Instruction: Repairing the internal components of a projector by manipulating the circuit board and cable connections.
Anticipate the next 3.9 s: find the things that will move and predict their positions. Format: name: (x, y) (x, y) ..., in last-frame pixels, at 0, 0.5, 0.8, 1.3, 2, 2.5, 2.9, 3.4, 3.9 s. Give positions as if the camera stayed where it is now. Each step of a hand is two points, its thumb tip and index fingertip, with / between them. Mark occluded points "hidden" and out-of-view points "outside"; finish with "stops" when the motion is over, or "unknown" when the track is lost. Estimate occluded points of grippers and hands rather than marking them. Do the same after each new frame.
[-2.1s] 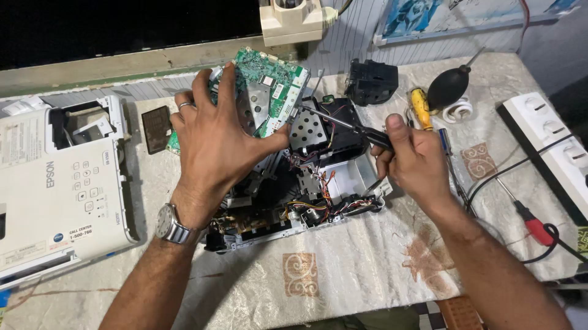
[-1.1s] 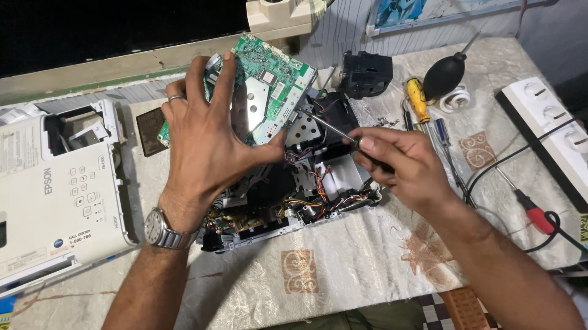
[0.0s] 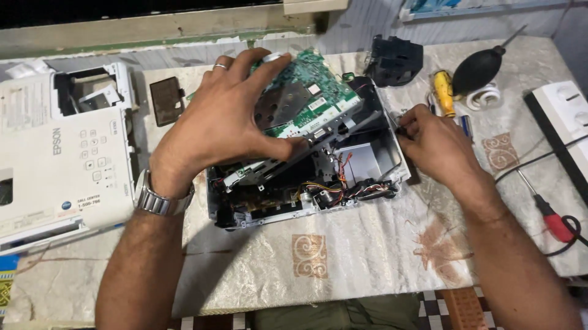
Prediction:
green circuit board with metal bracket: (280, 108) (279, 144) (277, 159) (284, 165) (297, 146) (314, 128) (316, 128) (315, 128) (312, 133)
black-handled screwdriver: (399, 131) (405, 149) (405, 149) hidden hidden hidden hidden hidden hidden
left hand: (296, 151)/(288, 56) (285, 196)/(307, 103) (286, 215)/(307, 117) (300, 227)/(313, 135) (307, 221)/(326, 124) (277, 219)/(246, 127) (218, 233)/(224, 209) (220, 229)/(216, 214) (220, 230)/(225, 221)
right hand: (400, 140)/(405, 125) (409, 124)/(415, 120) (393, 124)/(395, 109) (345, 226)/(320, 126) (346, 210)/(334, 92) (364, 198)/(355, 95) (368, 197)/(356, 96) (364, 193)/(354, 98) (360, 198)/(350, 101)

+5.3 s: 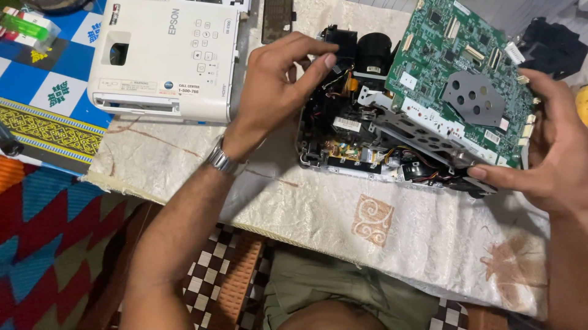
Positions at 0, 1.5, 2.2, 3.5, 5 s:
green circuit board with metal bracket: (459, 82) (454, 84) (454, 86) (447, 87) (371, 114)
left hand: (332, 58)/(337, 50) (314, 155)/(295, 145) (324, 166)/(305, 185) (315, 171)/(308, 175) (321, 103)/(313, 80)
right hand: (473, 164)/(525, 71) (472, 167)/(516, 75) (470, 166)/(511, 75) (465, 164)/(509, 74) (405, 183)/(417, 85)

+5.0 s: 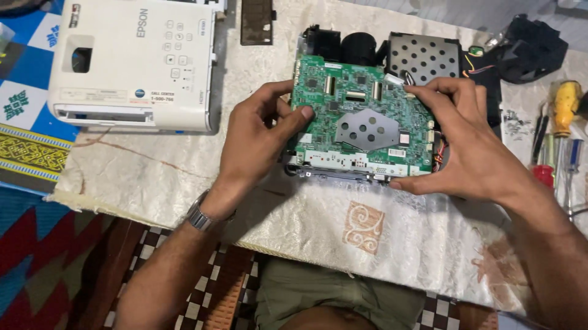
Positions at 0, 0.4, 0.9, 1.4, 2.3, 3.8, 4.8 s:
green circuit board with metal bracket: (360, 119) (361, 120) (283, 59) (300, 43) (273, 30) (267, 27) (271, 30)
left hand: (308, 111)/(299, 85) (300, 106)/(299, 90) (209, 61)/(205, 44) (229, 43)/(224, 28) (204, 42)/(200, 28) (199, 46)/(194, 35) (199, 46)/(196, 37)
right hand: (398, 190)/(407, 88) (393, 192)/(408, 88) (470, 101)/(465, 83) (453, 156)/(440, 135) (448, 112)/(429, 97) (377, 76)/(374, 66) (348, 54)/(351, 53)

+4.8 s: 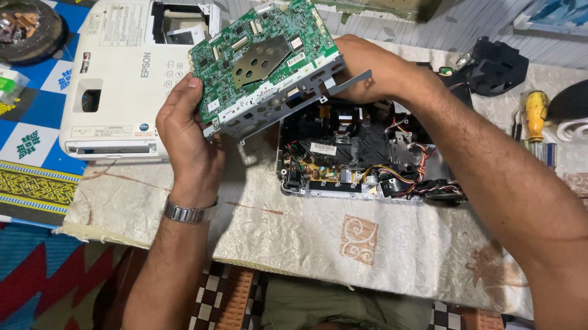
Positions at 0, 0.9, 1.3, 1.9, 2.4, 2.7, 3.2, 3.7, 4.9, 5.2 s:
green circuit board with metal bracket: (263, 64) (274, 76) (313, 99) (354, 136) (355, 140) stops
left hand: (199, 83)/(196, 75) (211, 83)/(207, 74) (248, 94)/(242, 82) (295, 122)/(288, 109) (296, 126)/(296, 116) stops
right hand: (333, 80)/(336, 79) (357, 76)/(361, 81) (428, 118)/(419, 106) (432, 151)/(420, 143) (433, 161)/(418, 149) (421, 164)/(416, 153) (421, 159)/(420, 156) (418, 153)/(423, 162) (418, 141)/(425, 159) (416, 141)/(423, 155)

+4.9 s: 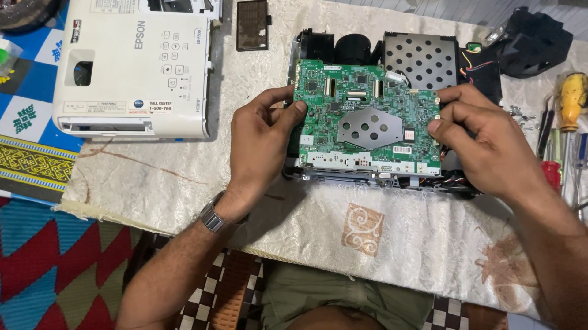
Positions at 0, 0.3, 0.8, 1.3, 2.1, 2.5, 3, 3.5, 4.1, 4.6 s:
left hand: (302, 104)/(300, 94) (302, 106)/(298, 91) (303, 104)/(301, 92) (304, 108)/(298, 86) (308, 109)/(299, 83) (307, 111)/(300, 83) (307, 112)/(299, 82) (306, 114)/(300, 82) (305, 116)/(293, 83) (306, 116)/(295, 83)
right hand: (434, 125)/(440, 145) (432, 125)/(438, 140) (432, 124)/(436, 143) (430, 132)/(440, 148) (425, 147)/(430, 149) (423, 146)/(434, 149) (422, 143)/(431, 149) (422, 148)/(431, 148) (445, 152)/(444, 125) (441, 194)/(433, 139)

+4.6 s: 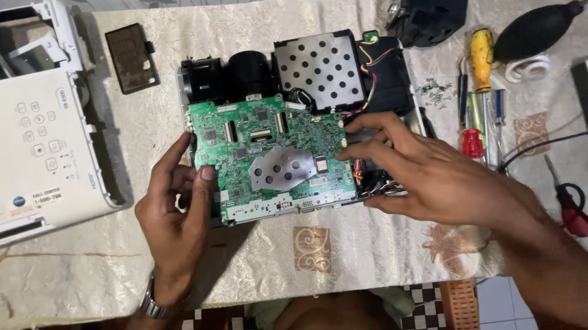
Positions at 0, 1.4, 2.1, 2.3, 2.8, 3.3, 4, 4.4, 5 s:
left hand: (206, 170)/(182, 137) (215, 214)/(194, 163) (208, 206)/(195, 164) (203, 210)/(192, 166) (221, 218)/(194, 163) (223, 216)/(194, 160) (159, 115)/(177, 98) (175, 144)/(181, 113) (178, 134)/(174, 127)
right hand: (368, 205)/(345, 156) (375, 203)/(341, 161) (374, 204)/(341, 165) (371, 210)/(339, 166) (350, 209)/(336, 169) (347, 209)/(333, 173) (312, 107)/(302, 91) (216, 96)/(216, 92) (218, 119)/(219, 108)

